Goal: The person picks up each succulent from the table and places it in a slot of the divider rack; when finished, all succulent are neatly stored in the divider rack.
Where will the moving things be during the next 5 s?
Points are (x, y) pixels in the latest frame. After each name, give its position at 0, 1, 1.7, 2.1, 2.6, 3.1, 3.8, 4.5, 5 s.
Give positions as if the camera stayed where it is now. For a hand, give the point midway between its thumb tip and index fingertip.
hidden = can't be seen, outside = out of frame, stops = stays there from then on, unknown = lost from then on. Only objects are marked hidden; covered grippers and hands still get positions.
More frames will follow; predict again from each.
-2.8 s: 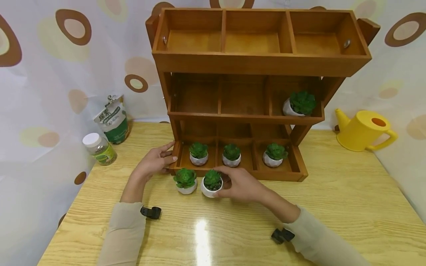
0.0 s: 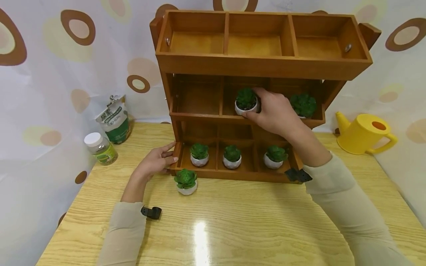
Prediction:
right hand: (250, 102) (269, 111) (227, 163) (213, 176) (203, 181) (199, 179) (191, 182) (192, 183) (194, 178)

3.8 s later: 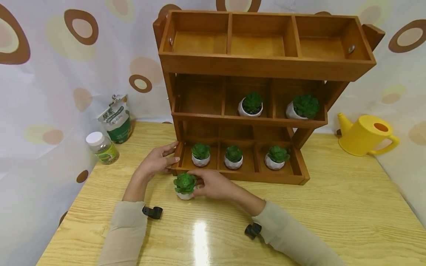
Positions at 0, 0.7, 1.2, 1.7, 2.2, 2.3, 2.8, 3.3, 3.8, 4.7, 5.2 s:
leafy rosette succulent in a white pot: (185, 186) (185, 187) (188, 181) (193, 166) (197, 139) (198, 133) (199, 107) (198, 96) (195, 97) (193, 99) (196, 101)
right hand: (193, 182) (193, 183) (195, 178) (201, 163) (204, 139) (204, 134) (206, 110) (206, 99) stops

